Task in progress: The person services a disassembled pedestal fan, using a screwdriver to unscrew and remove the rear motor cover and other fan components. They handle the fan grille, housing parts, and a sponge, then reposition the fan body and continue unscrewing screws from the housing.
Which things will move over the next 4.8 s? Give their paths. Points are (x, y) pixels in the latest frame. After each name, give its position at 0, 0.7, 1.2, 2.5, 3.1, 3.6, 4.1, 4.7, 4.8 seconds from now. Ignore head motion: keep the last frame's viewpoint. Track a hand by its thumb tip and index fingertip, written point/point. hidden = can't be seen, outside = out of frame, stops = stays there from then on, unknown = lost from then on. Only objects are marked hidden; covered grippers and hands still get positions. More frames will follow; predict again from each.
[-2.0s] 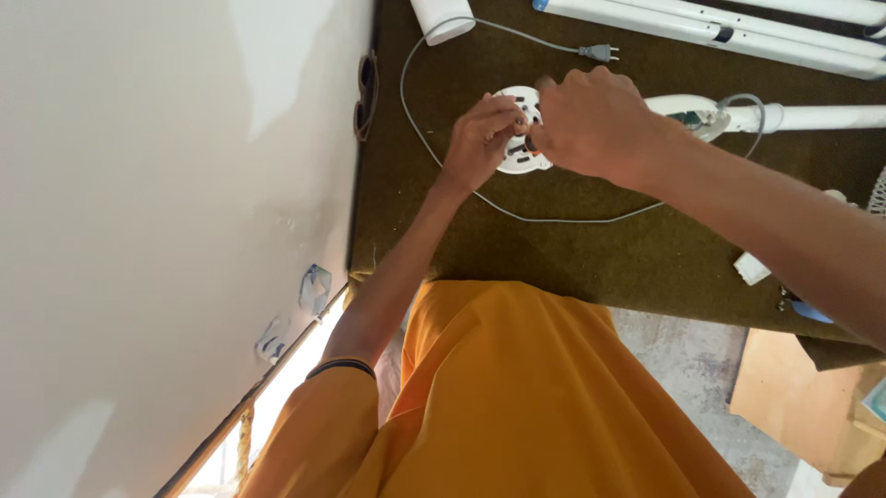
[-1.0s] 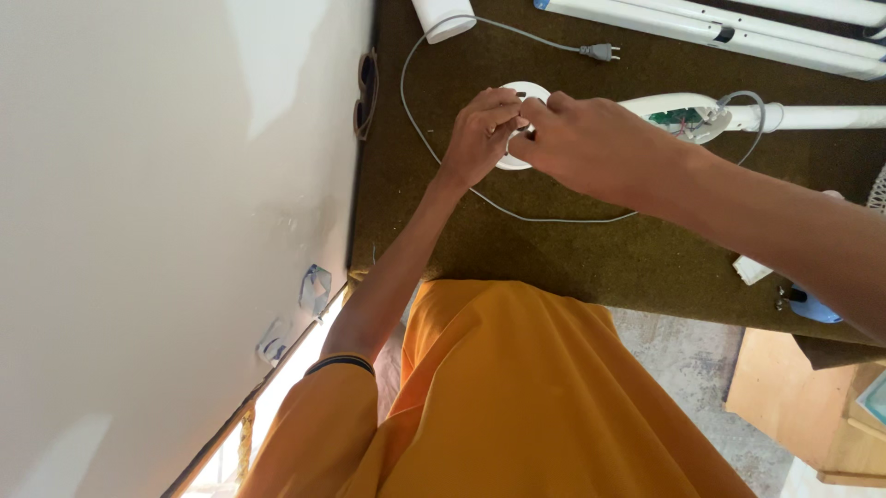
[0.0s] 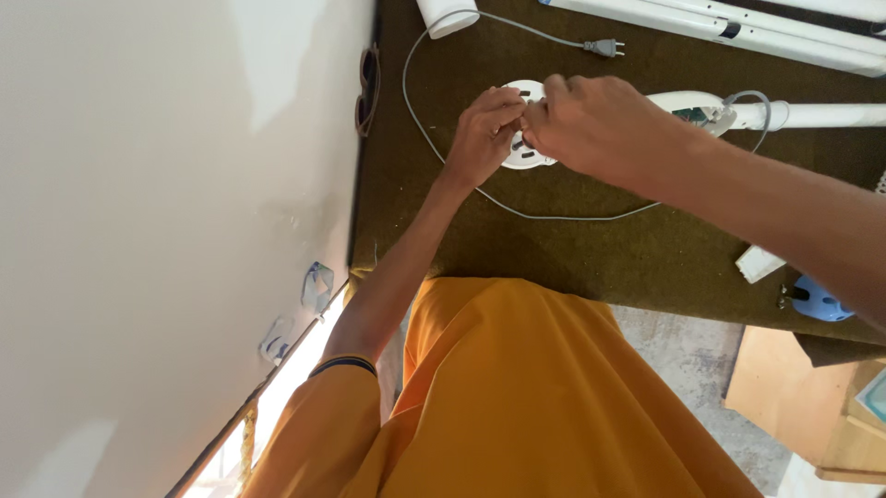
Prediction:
orange and black screwdriver: (529, 134) (536, 126) (525, 134) (532, 137) (536, 120) (532, 132) (524, 135) (537, 118) (528, 121)
right hand: (540, 134)/(563, 115) (576, 133)/(545, 113) (527, 134)/(583, 121) (564, 138)/(568, 113) (568, 124)/(540, 106) (554, 136)/(577, 105) (530, 117)/(569, 123) (528, 133)/(559, 104) (528, 135)/(536, 97)

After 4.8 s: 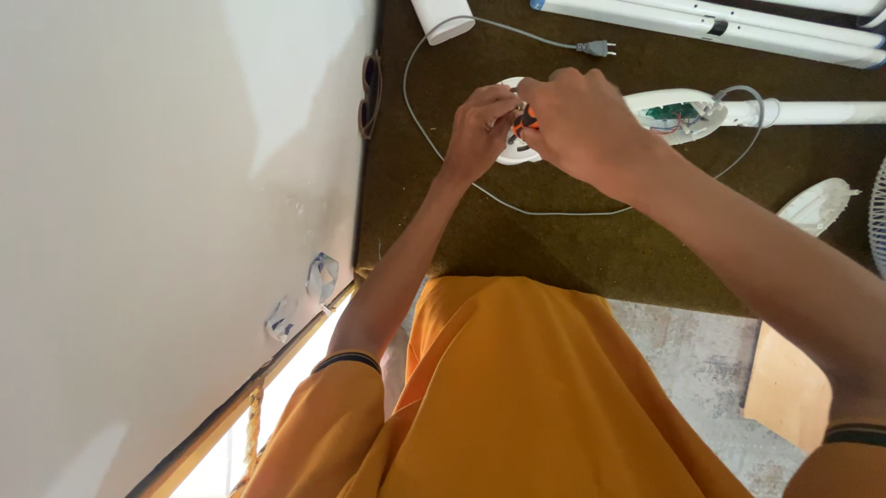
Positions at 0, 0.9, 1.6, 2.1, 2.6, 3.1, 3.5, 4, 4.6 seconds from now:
orange and black screwdriver: (525, 120) (525, 141) (550, 131) (573, 158) (550, 189) (563, 224) (587, 241) (645, 288) (726, 312)
left hand: (516, 109)/(519, 95) (498, 117)/(507, 106) (513, 143)/(515, 135) (512, 147)/(510, 136) (527, 140)/(541, 127) (566, 190)/(563, 180) (576, 226)/(584, 215) (618, 263)/(626, 250) (713, 267)/(727, 254)
right hand: (526, 134)/(531, 97) (530, 151)/(529, 130) (549, 140)/(559, 117) (590, 165)/(587, 154) (576, 194)/(566, 183) (563, 223)/(545, 220) (599, 223)/(580, 228) (660, 273)/(641, 271) (739, 291)/(721, 286)

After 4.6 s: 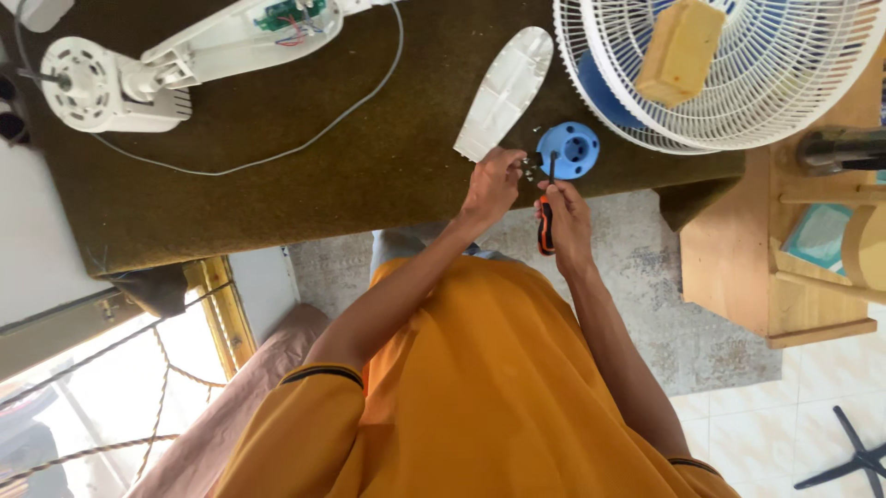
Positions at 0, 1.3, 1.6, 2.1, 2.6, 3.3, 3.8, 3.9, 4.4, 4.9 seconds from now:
orange and black screwdriver: (547, 208) (545, 183) (547, 181) (546, 201) (525, 189) (443, 170) (345, 144) (333, 139) (282, 128) (295, 112)
small silver screw: hidden (517, 147) (521, 147) (544, 144) (523, 114) (440, 104) (320, 90) (305, 84) (231, 57) (290, 56)
left hand: (520, 163)/(528, 145) (513, 150)/(520, 139) (518, 150)/(524, 141) (539, 143)/(546, 135) (522, 146)/(523, 148) (430, 136)/(431, 129) (222, 124)/(215, 115) (217, 122)/(214, 113) (271, 94)/(277, 95) (256, 82)/(259, 80)
right hand: (550, 181)/(537, 181) (540, 182)/(536, 175) (543, 181)/(540, 172) (551, 179)/(532, 184) (532, 174)/(521, 170) (449, 151)/(437, 150) (338, 132)/(336, 133) (325, 125)/(323, 126) (283, 146)/(274, 107) (314, 130)/(317, 129)

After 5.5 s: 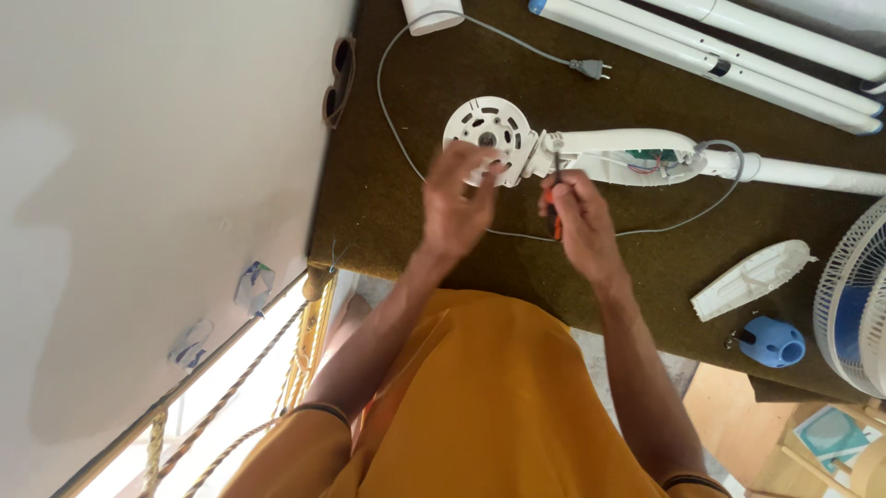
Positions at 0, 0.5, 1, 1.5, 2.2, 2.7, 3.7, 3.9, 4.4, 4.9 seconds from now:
orange and black screwdriver: (556, 198) (562, 169) (553, 169) (569, 160) (600, 95) (583, 89) (530, 103) (526, 95) (514, 96) (517, 105)
small silver screw: (556, 144) (570, 112) (553, 128) (522, 137) (510, 129) hidden hidden hidden hidden hidden
left hand: (502, 159)/(504, 145) (479, 160)/(490, 117) (489, 164)/(489, 157) (491, 164)/(492, 158) (501, 158)/(502, 152) (499, 153)/(501, 147) (511, 127)/(509, 113) (512, 129)/(507, 110) (500, 149)/(495, 130) (500, 147)/(500, 133)
right hand: (557, 185)/(543, 192) (570, 154)/(558, 160) (558, 166)/(549, 179) (566, 159)/(569, 168) (577, 117)/(586, 129) (558, 122)/(564, 125) (555, 102)/(528, 70) (555, 90)/(542, 71) (502, 110)/(531, 84) (562, 112)/(547, 88)

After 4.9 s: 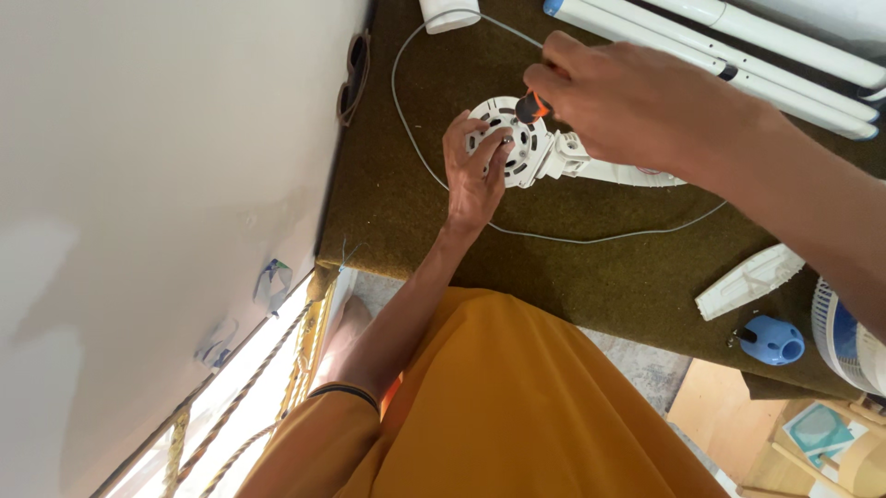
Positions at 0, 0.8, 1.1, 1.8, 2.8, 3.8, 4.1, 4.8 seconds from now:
orange and black screwdriver: (534, 105) (542, 100) (537, 102) (532, 105) (535, 98) (542, 100) (545, 119) (553, 111)
right hand: (579, 113)/(564, 88) (576, 109)/(573, 78) (538, 93)/(576, 56) (530, 87)/(581, 67) (532, 117)/(532, 72) (581, 119)/(556, 100) (596, 124)/(575, 102) (579, 132)/(548, 110)

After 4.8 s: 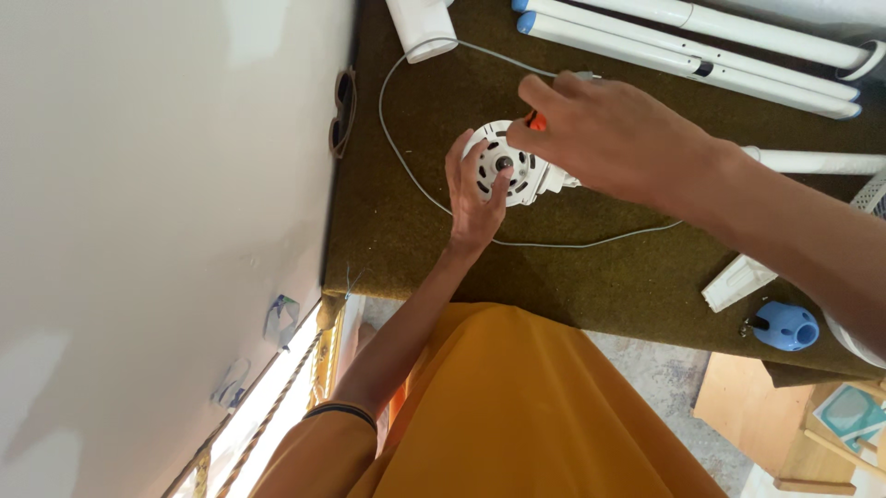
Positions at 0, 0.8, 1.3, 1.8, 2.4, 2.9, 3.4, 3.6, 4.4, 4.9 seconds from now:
right hand: (563, 142)/(530, 124) (533, 162)/(538, 114) (550, 127)/(592, 125) (573, 137)/(547, 120) (539, 158)/(534, 101) (552, 128)/(584, 118) (562, 138)/(535, 124) (561, 138)/(550, 117) (575, 138)/(546, 124) (544, 103)/(600, 117)

